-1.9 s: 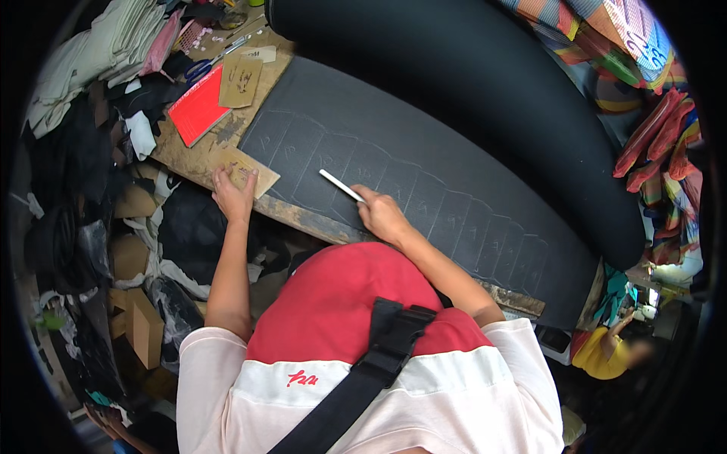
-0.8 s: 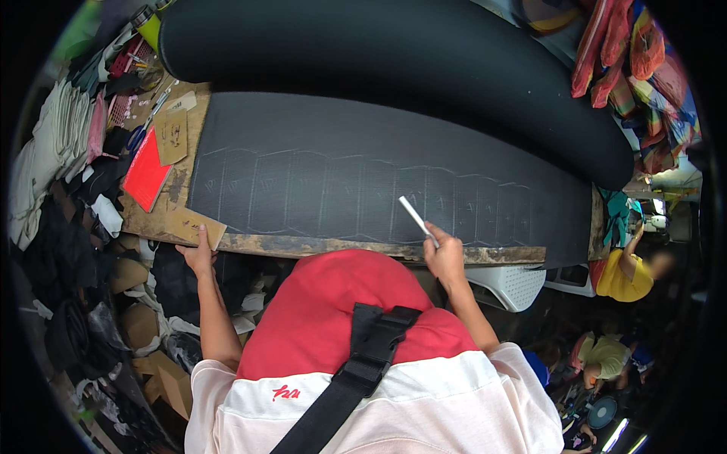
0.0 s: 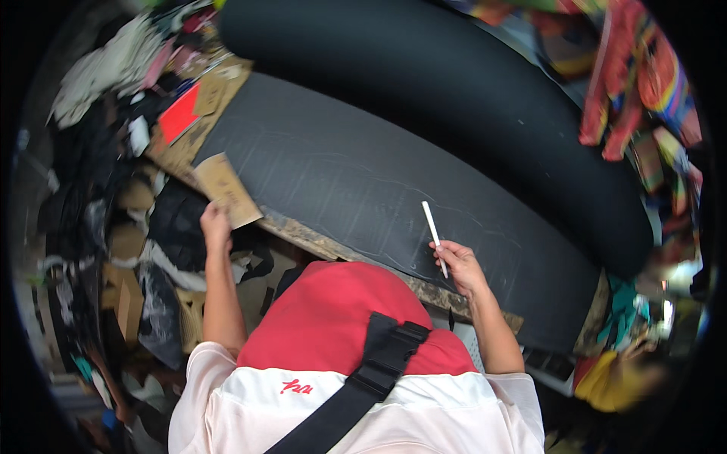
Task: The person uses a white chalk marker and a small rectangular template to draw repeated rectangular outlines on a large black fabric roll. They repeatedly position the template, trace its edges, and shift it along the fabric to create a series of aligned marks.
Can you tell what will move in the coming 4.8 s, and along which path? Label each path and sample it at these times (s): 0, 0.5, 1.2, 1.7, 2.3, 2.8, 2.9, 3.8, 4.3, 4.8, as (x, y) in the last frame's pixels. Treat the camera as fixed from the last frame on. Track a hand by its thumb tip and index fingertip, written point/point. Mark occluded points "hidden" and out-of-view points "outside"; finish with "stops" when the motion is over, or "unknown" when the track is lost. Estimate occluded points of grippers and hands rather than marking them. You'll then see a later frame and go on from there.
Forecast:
white chalk marker pencil: (435, 238) (343, 223) (240, 123) (252, 131) (251, 120) (250, 127) (253, 125) (324, 132) (328, 139) (320, 161)
narrow brown cardboard template: (227, 191) (199, 170) (174, 118) stops
angled brown cardboard template: (209, 94) (209, 94) (214, 94) (180, 80) (181, 92) stops
glossy tan template with cream back: hidden hidden hidden (212, 97) (234, 97) (290, 149) stops
left hand: (225, 204)/(227, 200) (184, 179)/(187, 153) (221, 109)/(204, 98) (193, 96)/(175, 94) (235, 110)/(237, 98) (242, 103)/(258, 100) (247, 107)/(264, 102) (318, 146)/(329, 135) (325, 146)/(335, 137) (325, 139)/(336, 137)
right hand: (436, 245)/(428, 243) (348, 234)/(347, 231) (233, 118)/(236, 122) (245, 127)/(249, 131) (247, 119)/(247, 105) (259, 147)/(246, 125) (265, 153)/(247, 132) (344, 118)/(344, 111) (342, 126)/(345, 130) (346, 130)/(346, 133)

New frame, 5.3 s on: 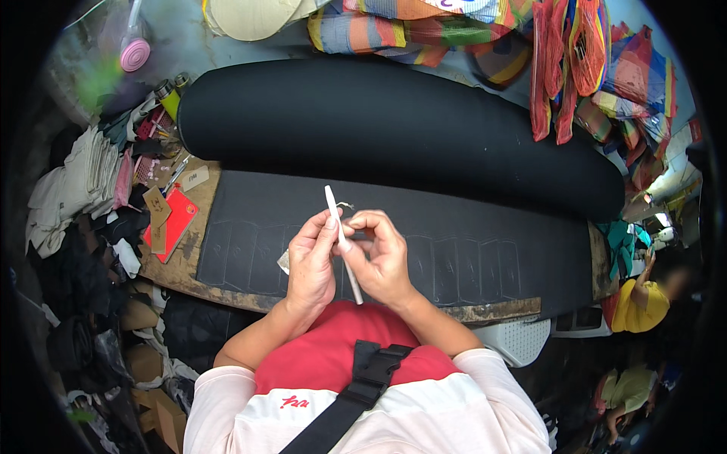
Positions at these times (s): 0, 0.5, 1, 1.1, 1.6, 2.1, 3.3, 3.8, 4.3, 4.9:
white chalk marker pencil: (344, 244) (357, 229) (351, 230) (351, 231) (367, 254) (389, 252) (359, 260) (356, 260) (347, 250) (286, 214)
thin white peeled paper strip: hidden hidden hidden hidden hidden (374, 243) (294, 243) (315, 244) (296, 242) (234, 205)
left hand: (333, 218)/(341, 208) (333, 215)/(336, 197) (330, 213)/(334, 206) (330, 212)/(336, 207) (354, 227)/(362, 222) (358, 252)/(360, 246) (263, 234)/(262, 234) (265, 243)/(264, 242) (272, 252)/(271, 250) (207, 217)/(208, 214)
right hand: (340, 240)/(352, 219) (354, 241)/(350, 229) (356, 245)/(353, 230) (358, 248)/(352, 233) (365, 233)/(358, 216) (390, 234)/(390, 236) (345, 242)/(345, 229) (339, 241)/(338, 243) (328, 222)/(329, 228) (264, 187)/(268, 195)

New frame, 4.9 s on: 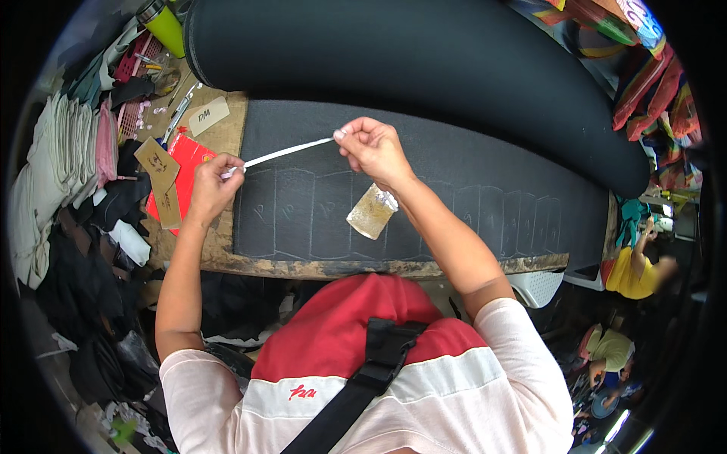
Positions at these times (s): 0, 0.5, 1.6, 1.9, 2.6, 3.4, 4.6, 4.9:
white chalk marker pencil: (370, 166) (349, 133) (449, 246) (501, 245) (547, 244) (537, 261) (553, 270) (553, 270)
glossy tan template with cream back: (375, 207) (375, 207) (441, 195) (507, 198) (558, 204) (547, 221) (554, 221) (553, 221)
thin white peeled paper strip: (284, 152) (211, 126) hidden hidden hidden hidden hidden hidden
left hand: (238, 170)/(239, 166) (196, 137)/(198, 133) (366, 187)/(361, 171) (423, 206)/(413, 184) (415, 211)/(404, 182) (403, 216)/(395, 185) (492, 247)/(493, 219) (488, 248)/(493, 220)
right hand: (336, 128)/(339, 139) (312, 92)/(318, 97) (433, 218)/(436, 210) (496, 218)/(495, 207) (546, 225)/(546, 216) (536, 232)/(540, 237) (543, 238)/(555, 239) (543, 238)/(555, 240)

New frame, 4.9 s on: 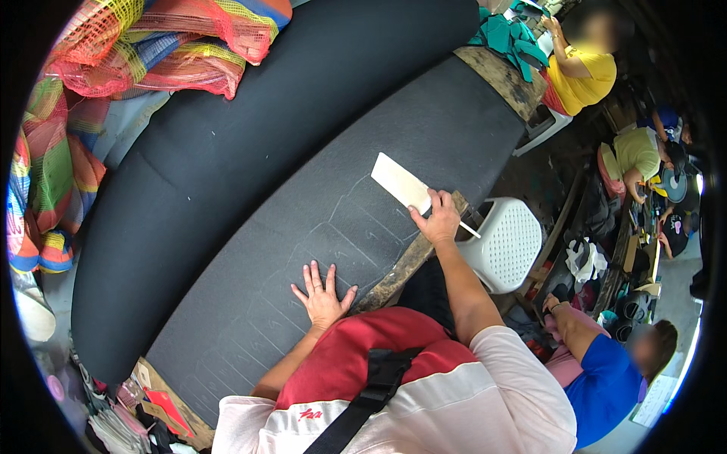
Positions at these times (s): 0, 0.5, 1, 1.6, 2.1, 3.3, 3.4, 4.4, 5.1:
white chalk marker pencil: (459, 222) (459, 219) (446, 189) (435, 142) (402, 140) (444, 210) (446, 205) (460, 158) (407, 140)
glossy tan template with cream back: (402, 184) (403, 179) (402, 184) (402, 188) (404, 190) (402, 189) (402, 188) (424, 163) (422, 173)
left hand: (354, 290)/(331, 266) (352, 287)/(330, 267) (406, 209)/(381, 190) (417, 213)/(386, 190) (418, 213)/(386, 192) (419, 212)/(387, 189) (418, 213)/(386, 189) (437, 189)/(412, 162) (433, 193)/(403, 168)
right hand: (412, 208)/(431, 190) (413, 201)/(432, 188) (422, 194)/(432, 191) (431, 147)/(426, 122) (385, 152)/(386, 153) (435, 217)/(432, 214) (434, 215)/(432, 212) (441, 170)/(439, 155) (395, 146)/(393, 145)

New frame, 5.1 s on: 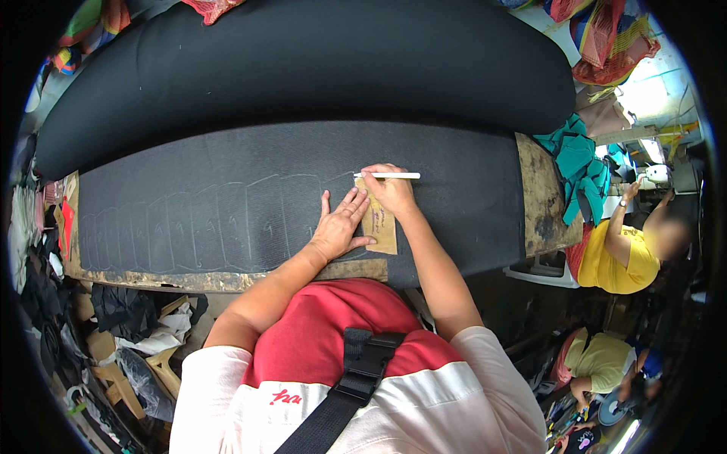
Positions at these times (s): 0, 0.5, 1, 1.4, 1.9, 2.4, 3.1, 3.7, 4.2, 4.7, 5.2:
white chalk marker pencil: (387, 175) (413, 253) (429, 270) (484, 223) (437, 230) (423, 180) (435, 263) (491, 233) (465, 227) (448, 174) (466, 241)
glossy tan template with cream back: (378, 217) (377, 211) (376, 209) (436, 204) (409, 207) (406, 212) (406, 209) (431, 213) (439, 208) (435, 207) (456, 205)
left hand: (373, 243)/(366, 198) (374, 239)/(366, 196) (371, 237)/(363, 195) (411, 215)/(420, 212) (403, 241)/(399, 198) (398, 247)/(393, 203) (399, 243)/(393, 202) (428, 196)/(434, 187) (433, 236)/(435, 198) (431, 237)/(427, 196) unknown
right hand: (370, 172)/(371, 169) (401, 234)/(401, 231) (416, 255)/(416, 251) (474, 208)/(459, 200) (421, 221)/(424, 207) (408, 174)/(405, 171) (418, 257)/(415, 254) (478, 210)/(465, 207) (447, 218)/(455, 208) (432, 171)/(431, 169) (456, 222)/(457, 222)

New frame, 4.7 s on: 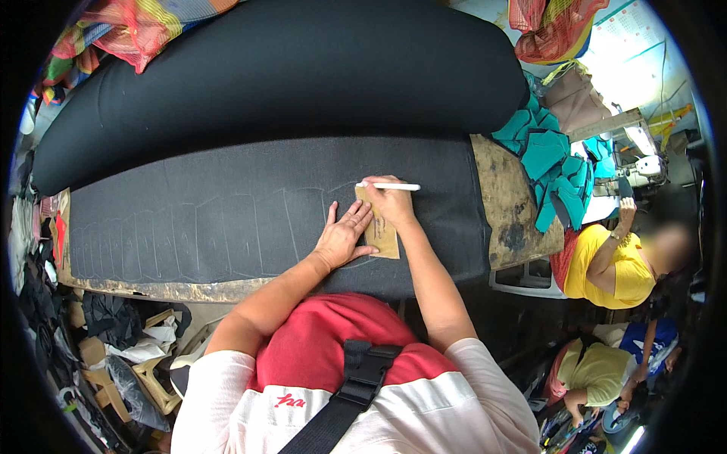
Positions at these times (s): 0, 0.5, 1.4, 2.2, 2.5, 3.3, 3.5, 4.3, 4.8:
white chalk marker pencil: (389, 185) (412, 256) (484, 243) (432, 193) (448, 177) (424, 268) (471, 256) (469, 202) (465, 201)
glossy tan template with cream back: (378, 221) (398, 217) (440, 209) (411, 219) (410, 217) (412, 215) (437, 216) stops
right hand: (369, 184)/(371, 182) (400, 236)/(402, 236) (462, 228)/(459, 209) (410, 187)/(411, 185) (425, 172)/(424, 174) (404, 253)/(404, 250) (471, 237)/(451, 228) (447, 190)/(447, 185) (454, 189)/(455, 189)

